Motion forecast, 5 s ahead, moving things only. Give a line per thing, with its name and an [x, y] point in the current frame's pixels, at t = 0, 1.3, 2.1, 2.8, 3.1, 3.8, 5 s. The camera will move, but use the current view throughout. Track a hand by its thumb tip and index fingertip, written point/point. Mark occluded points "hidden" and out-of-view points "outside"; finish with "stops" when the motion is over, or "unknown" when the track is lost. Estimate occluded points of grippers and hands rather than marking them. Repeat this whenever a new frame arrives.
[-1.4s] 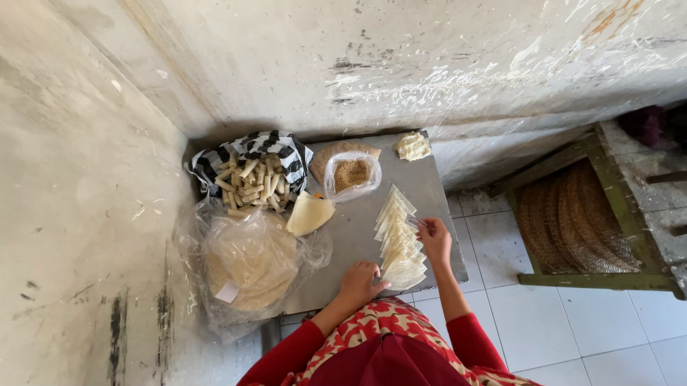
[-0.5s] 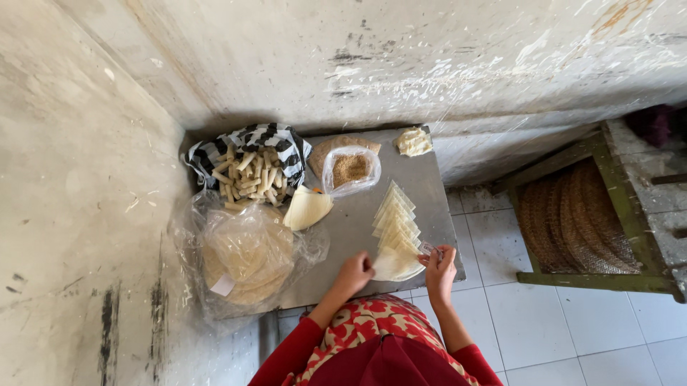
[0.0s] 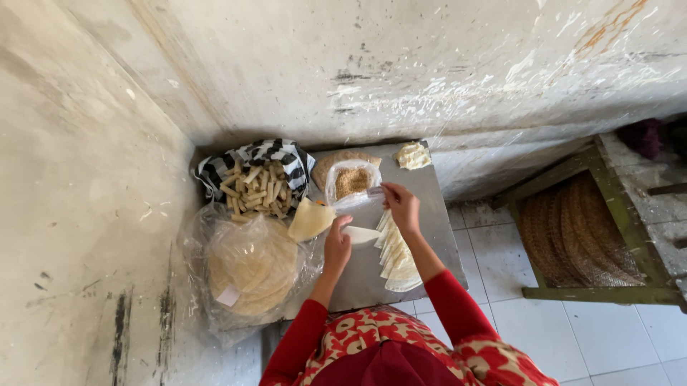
small clear plastic scoop: [375, 192] [369, 187] [368, 224] [375, 209] stops
triangular spring roll wrapper: [362, 234] [356, 231] [353, 234] [350, 236] [349, 233] [348, 229] [350, 250]
left hand: [345, 236]/[347, 219] [342, 236]/[336, 224] [337, 241]/[332, 228] [345, 257]/[343, 246] [345, 245]/[343, 243] [345, 239]/[341, 236] [345, 251]/[335, 240]
right hand: [385, 191]/[384, 187] [374, 188]/[373, 186] [376, 220]/[372, 209] [358, 238]/[364, 226] [353, 242]/[355, 231] [353, 240]/[355, 234] [362, 261]/[354, 250]

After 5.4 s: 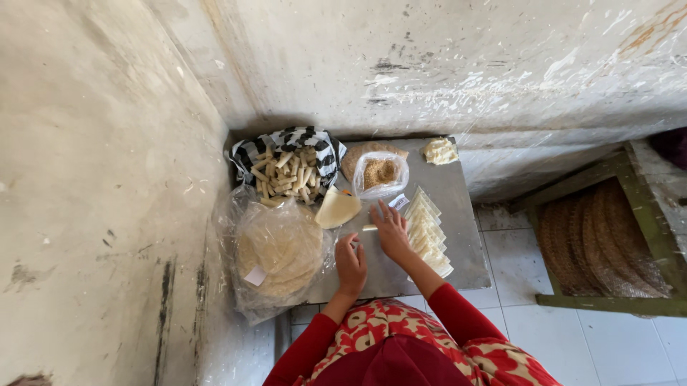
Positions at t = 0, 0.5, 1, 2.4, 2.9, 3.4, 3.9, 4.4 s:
small clear plastic scoop: [398, 202] [398, 202] hidden [397, 200] [401, 178] [390, 172] [392, 168] [399, 176]
triangular spring roll wrapper: [370, 227] [352, 233] hidden hidden hidden hidden hidden hidden
triangular spring roll wrapper: hidden hidden [420, 269] [383, 215] [383, 225] stops
left hand: [360, 246]/[356, 235] [354, 235]/[348, 225] [418, 271]/[405, 260] [376, 223]/[362, 218] [369, 235]/[369, 227] [372, 232]/[367, 221] stops
right hand: [381, 229]/[372, 207] [363, 232]/[363, 222] [392, 183]/[387, 181] [401, 205]/[401, 202] [409, 180]/[409, 175] [394, 165]/[393, 165] [396, 165]/[394, 164] [405, 174]/[401, 173]

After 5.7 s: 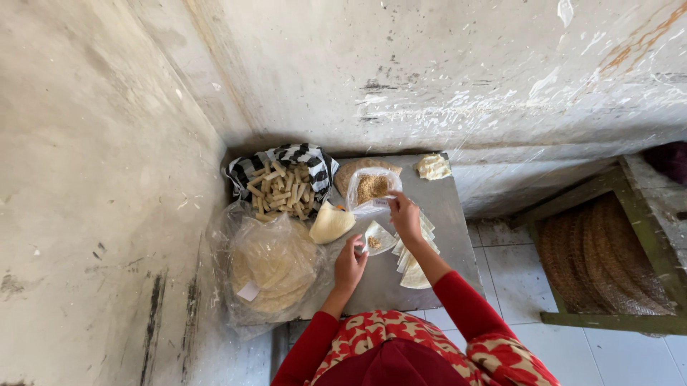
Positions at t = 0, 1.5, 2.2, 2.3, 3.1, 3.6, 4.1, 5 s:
triangular spring roll wrapper: [377, 240] [374, 230] [374, 228] [375, 229] [376, 224] [374, 232] [376, 242] [368, 218]
left hand: [367, 252]/[359, 235] [373, 252]/[374, 240] [368, 232]/[366, 229] [370, 233]/[365, 230] [372, 228]/[367, 228] [371, 235]/[366, 233] [368, 240]/[363, 233] [361, 221]/[357, 215]
right hand: [390, 202]/[389, 196] [379, 240]/[380, 233] [374, 234]/[381, 226] [377, 234]/[383, 225] [382, 232]/[383, 227] [379, 235]/[379, 234] [387, 259]/[381, 241] [426, 277]/[428, 274]

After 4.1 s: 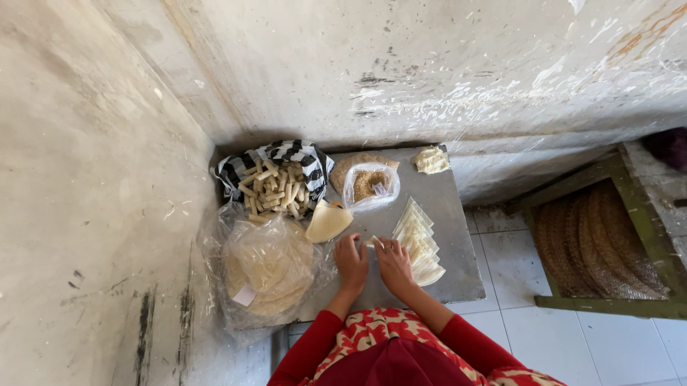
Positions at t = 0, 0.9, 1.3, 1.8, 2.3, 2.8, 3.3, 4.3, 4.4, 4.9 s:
small clear plastic scoop: [379, 189] [379, 189] [379, 189] [379, 189] [381, 181] [378, 180] [378, 180] [372, 246] [370, 249] [368, 251]
triangular spring roll wrapper: [372, 243] [363, 220] [270, 172] hidden hidden hidden hidden hidden hidden hidden
triangular spring roll wrapper: [426, 273] [415, 275] [473, 249] [372, 241] [381, 238] [383, 237] [375, 240] [368, 247] stops
left hand: [364, 243]/[358, 235] [357, 224]/[352, 217] [268, 180]/[264, 179] [336, 217]/[334, 215] [369, 237]/[361, 233] [372, 238]/[362, 229] [359, 242]/[357, 232] [359, 254]/[353, 238] [360, 256]/[353, 240] [357, 258]/[351, 243]
right hand: [384, 259]/[377, 242] [424, 276]/[426, 273] [487, 253]/[487, 249] [378, 219]/[382, 216] [386, 179]/[387, 179] [383, 177]/[383, 174] [383, 180]/[384, 175] [388, 257]/[377, 247] [387, 258]/[376, 246] [383, 260]/[372, 249]

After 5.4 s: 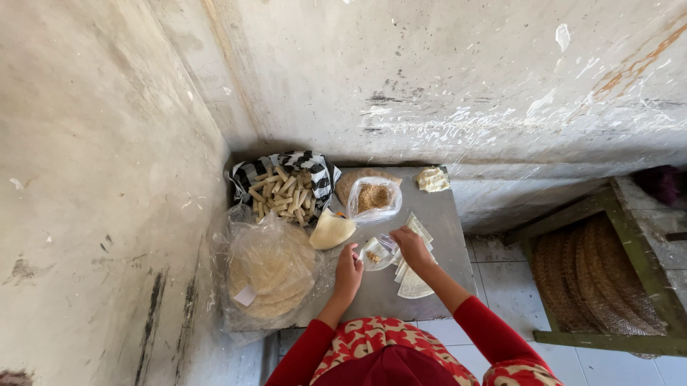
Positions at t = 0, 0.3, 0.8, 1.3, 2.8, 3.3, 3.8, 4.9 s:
small clear plastic scoop: [386, 241] [388, 231] [396, 231] [385, 239] stops
triangular spring roll wrapper: [376, 255] [372, 264] [370, 264] [368, 264] [369, 261] [369, 257] [367, 256] [368, 267]
left hand: [360, 262]/[355, 245] [356, 270]/[353, 252] [354, 273]/[351, 254] [354, 272]/[351, 254] [364, 274]/[362, 268] [364, 260]/[361, 259] [363, 264]/[361, 260] [363, 268]/[359, 265]
right hand: [393, 237]/[391, 233] [395, 226]/[396, 226] [398, 232]/[403, 231] [387, 260]/[392, 258] [376, 268]/[374, 258] [370, 264]/[375, 252] [373, 267]/[372, 262] [374, 269]/[377, 267]

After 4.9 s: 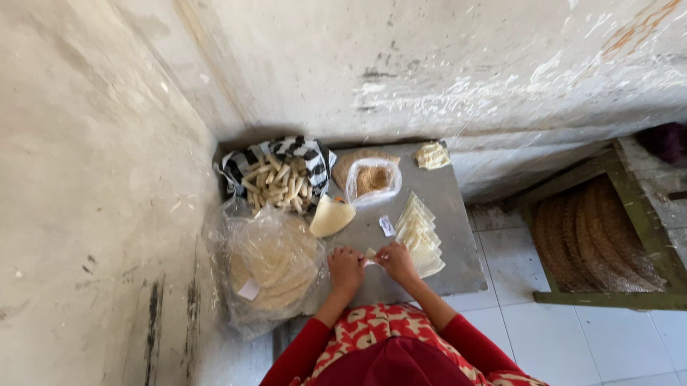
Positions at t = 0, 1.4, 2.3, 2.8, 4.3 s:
small clear plastic scoop: [386, 225] [386, 225] [386, 225] [386, 232] [360, 237]
triangular spring roll wrapper: [427, 265] [427, 265] [426, 259] [443, 255] [373, 244]
left hand: [365, 259]/[361, 257] [336, 259]/[326, 249] [394, 259]/[397, 239] [389, 248]/[387, 236] [359, 238]/[355, 236]
right hand: [376, 260]/[379, 257] [333, 180]/[333, 168] [426, 273]/[425, 271] [456, 256]/[448, 255] [372, 235]/[371, 231]

